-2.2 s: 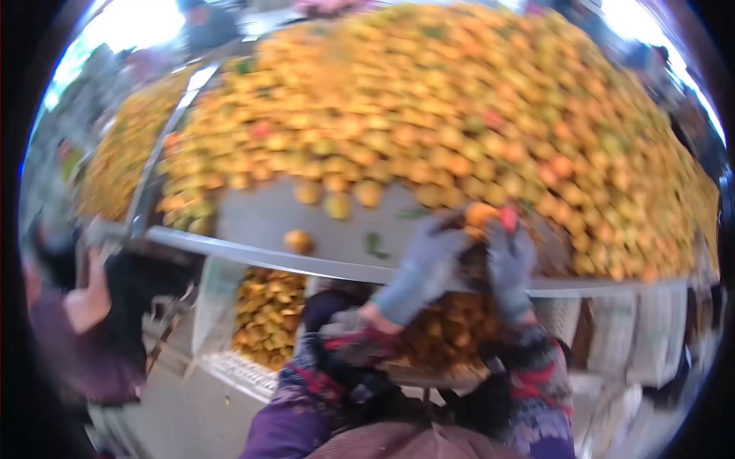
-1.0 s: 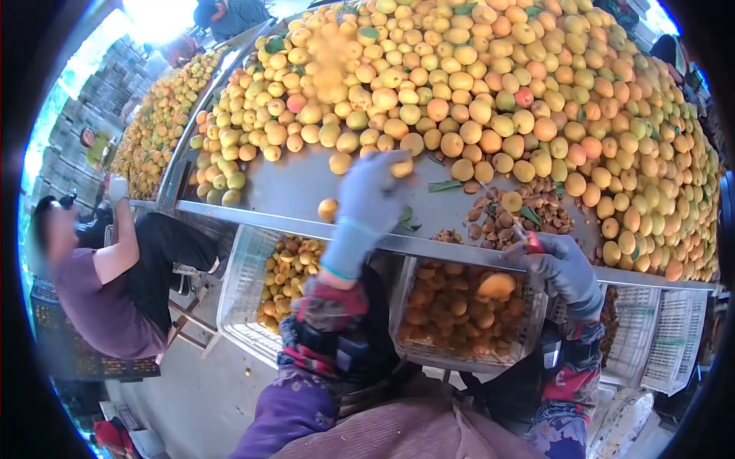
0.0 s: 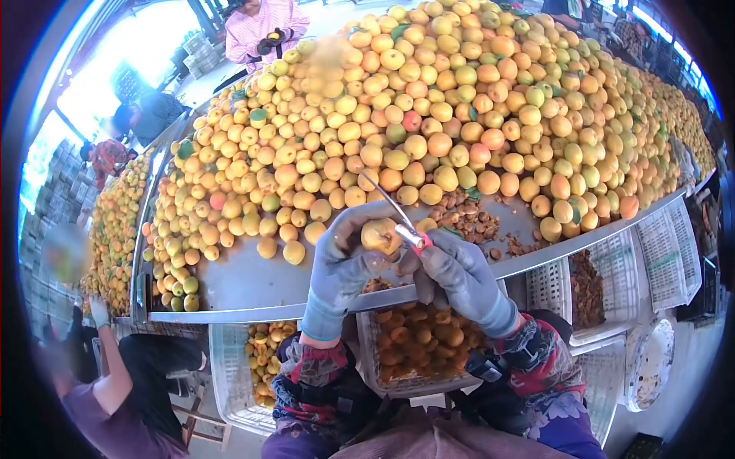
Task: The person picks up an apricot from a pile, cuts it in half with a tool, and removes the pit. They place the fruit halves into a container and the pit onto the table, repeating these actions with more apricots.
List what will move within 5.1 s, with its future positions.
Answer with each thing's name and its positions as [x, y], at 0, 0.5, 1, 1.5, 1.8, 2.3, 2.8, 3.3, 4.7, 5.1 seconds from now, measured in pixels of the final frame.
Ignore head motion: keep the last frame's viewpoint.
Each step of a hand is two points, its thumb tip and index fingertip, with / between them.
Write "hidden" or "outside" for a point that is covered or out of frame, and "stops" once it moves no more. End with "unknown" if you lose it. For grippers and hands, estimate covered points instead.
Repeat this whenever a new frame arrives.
red-handled curved knife: [410, 234] [397, 240] [398, 238] [422, 212] [398, 246] [397, 247] [388, 254] [394, 251] [386, 252] [388, 254]
yellow-orange apricot: [380, 235] [371, 236] [371, 239] [378, 226] [365, 224] [364, 229] [360, 235] [371, 229] [350, 220] [352, 224]
left hand: [385, 261]/[384, 204] [381, 252]/[385, 215] [390, 249]/[379, 215] [375, 232]/[373, 198] [359, 238]/[364, 199] [360, 244]/[366, 199] [362, 250]/[361, 203] [374, 241]/[361, 200] [325, 209]/[357, 203] [320, 208]/[362, 210]
right hand: [430, 251]/[410, 268] [409, 251]/[398, 267] [406, 251]/[394, 277] [428, 226]/[419, 231] [409, 258]/[402, 275] [410, 263]/[399, 277] [397, 269]/[391, 289] [395, 267]/[399, 272] [388, 270]/[400, 261] [390, 272]/[402, 263]

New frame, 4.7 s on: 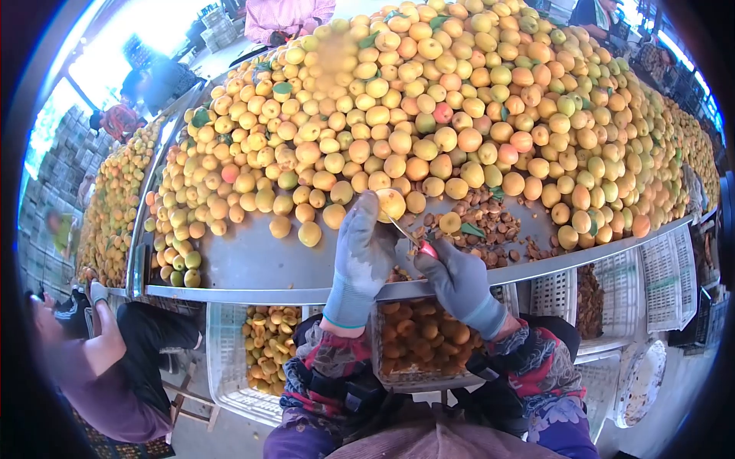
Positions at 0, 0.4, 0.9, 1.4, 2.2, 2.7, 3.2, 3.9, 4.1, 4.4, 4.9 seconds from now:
red-handled curved knife: [416, 242] [418, 245] [456, 215] [441, 241] [498, 210] [559, 187] [543, 184] [554, 184] [547, 184] [552, 183] [544, 180]
yellow-orange apricot: [388, 205] [389, 209] [396, 217] [437, 252] [433, 246] [464, 254] [464, 259] [467, 252] [458, 264] hidden hidden
left hand: [363, 190]/[394, 188] [356, 188]/[398, 196] [375, 197]/[405, 196] [426, 247]/[439, 250] [426, 232]/[449, 222] [469, 265]/[479, 234] [469, 280]/[465, 222] [475, 256]/[479, 232] [454, 241]/[461, 252] [477, 273]/[483, 266] [401, 216]/[387, 191]
right hand: [418, 262]/[428, 253] [420, 264]/[430, 256] [446, 254]/[441, 222] [433, 264]/[444, 234] [488, 235]/[482, 243] [544, 200]/[511, 207] [544, 198]/[503, 213] [561, 187]/[530, 199] [550, 189]/[521, 203] [557, 190]/[525, 200] [548, 193]/[517, 199]

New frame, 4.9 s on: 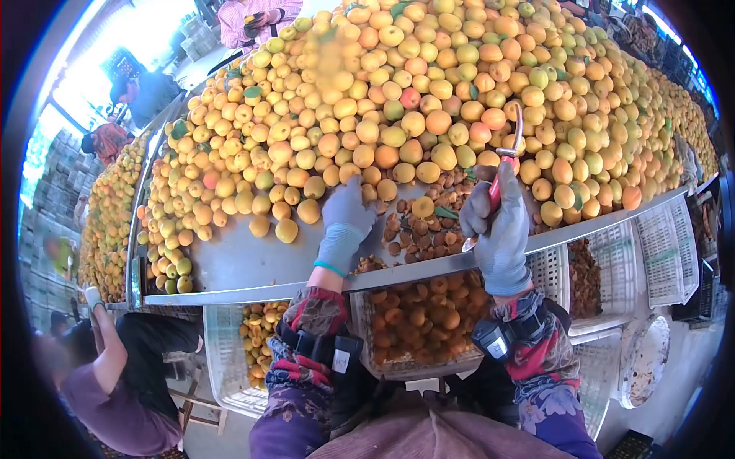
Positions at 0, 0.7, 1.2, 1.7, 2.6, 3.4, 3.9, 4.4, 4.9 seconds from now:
red-handled curved knife: [506, 154] [407, 203] [400, 211] [403, 210] [401, 217] [394, 224] [395, 227] [395, 231] [409, 210]
yellow apricot: [366, 193] [382, 196] [375, 204] [380, 207] [375, 198] [361, 195] [355, 191] [346, 196] [408, 223]
left hand: [373, 205]/[357, 182] [388, 219]/[387, 175] [388, 222]/[380, 179] [394, 223]/[385, 189] [379, 212]/[376, 176] [350, 192]/[365, 177] [326, 183]/[362, 175] [316, 182]/[359, 187] [385, 206]/[406, 212]
right hand: [512, 167]/[479, 177] [422, 212]/[407, 240] [412, 226]/[399, 244] [409, 225]/[397, 245] [409, 237]/[400, 238] [396, 241]/[402, 236] [395, 245]/[408, 241] [401, 248]/[414, 240] [396, 246]/[408, 201]

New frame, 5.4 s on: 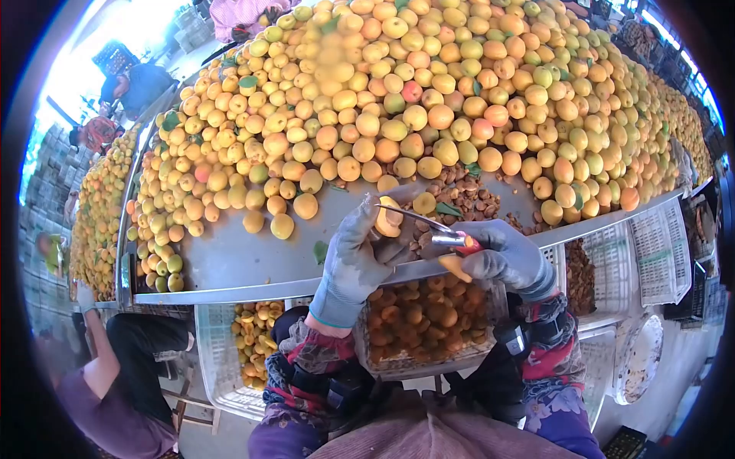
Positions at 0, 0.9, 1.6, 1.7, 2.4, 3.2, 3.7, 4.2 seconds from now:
red-handled curved knife: [450, 238] [456, 167] [405, 212] [406, 211] [449, 172] [470, 205] [419, 219] [432, 202]
yellow apricot: [388, 218] [420, 263] hidden hidden hidden hidden hidden hidden
yellow apricot: [387, 185] [387, 185] [387, 185] [387, 185] [381, 178] [377, 198] [382, 195] [396, 193]
pale apricot half: hidden hidden [427, 205] [428, 204] [448, 217] hidden hidden hidden
left hand: [363, 192]/[402, 194] [393, 214]/[391, 190] [377, 206]/[394, 175] [380, 206]/[397, 175] [373, 175]/[382, 158] [372, 202]/[382, 166] [364, 203]/[384, 171] [394, 208]/[398, 169]
right hand: [456, 262]/[438, 252] [451, 197]/[447, 190] [436, 240]/[434, 222] [433, 241]/[437, 220] [464, 205]/[442, 199] [479, 222]/[458, 227] [431, 234]/[415, 243] [443, 218]/[421, 233]

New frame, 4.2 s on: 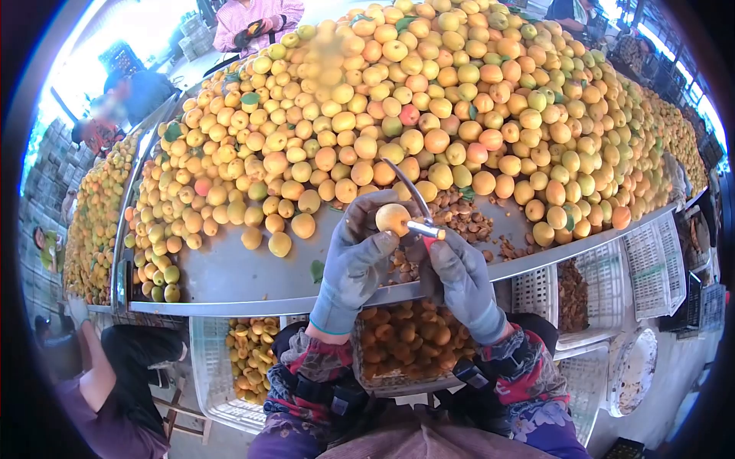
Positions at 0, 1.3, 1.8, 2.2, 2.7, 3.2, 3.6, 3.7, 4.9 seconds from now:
red-handled curved knife: [426, 228] [414, 232] [409, 238] [404, 241] [401, 245] [405, 245] [403, 249] [403, 248] [460, 196]
yellow apricot: [393, 219] [390, 215] [387, 217] [378, 211] [372, 205] [376, 204] [365, 208] [365, 209] [406, 251]
left hand: [390, 234]/[395, 196] [387, 226]/[393, 192] [387, 226]/[390, 195] [363, 207]/[380, 195] [351, 206]/[370, 196] [351, 200]/[380, 194] [337, 195]/[380, 199] [336, 195]/[380, 200] [399, 240]/[414, 225]
right hand: [437, 243]/[416, 257] [419, 246]/[408, 252] [409, 252]/[401, 256] [400, 258]/[401, 252] [400, 259]/[406, 255] [400, 261]/[412, 254] [400, 267]/[418, 260] [402, 267]/[420, 260] [468, 216]/[440, 230]

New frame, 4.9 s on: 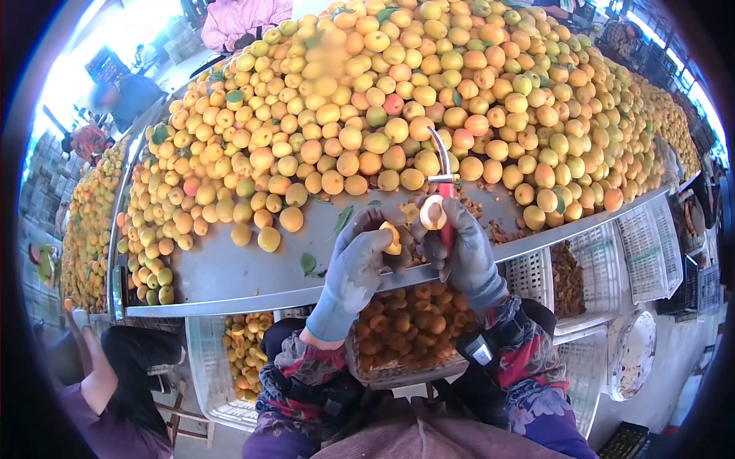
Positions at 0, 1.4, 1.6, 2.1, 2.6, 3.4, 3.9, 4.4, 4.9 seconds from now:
red-handled curved knife: [444, 180] [434, 190] [435, 195] [447, 194] [440, 195] [437, 192] [435, 193] stops
yellow apricot: [392, 238] [422, 216] [421, 220] hidden hidden hidden hidden hidden hidden
orange apricot: hidden hidden hidden hidden hidden [217, 260] [237, 269] stops
large orange apricot: hidden hidden hidden hidden hidden [223, 227] [286, 252] [296, 249] [296, 249]
red-blushed apricot: hidden hidden hidden hidden hidden hidden hidden [181, 186] [264, 201]
left hand: [383, 226]/[399, 211] [415, 224]/[400, 207] [379, 208]/[369, 200] [409, 277]/[412, 248] [201, 229]/[193, 216] [222, 232]/[213, 213] [247, 219]/[240, 195] [196, 191]/[181, 182] [224, 183]/[222, 168]
right hand: [453, 200]/[426, 216] [441, 203]/[422, 227] [427, 210]/[422, 214] [439, 209]/[433, 201] [433, 209]/[429, 207] [432, 209]/[426, 204] [429, 211]/[424, 205] stops

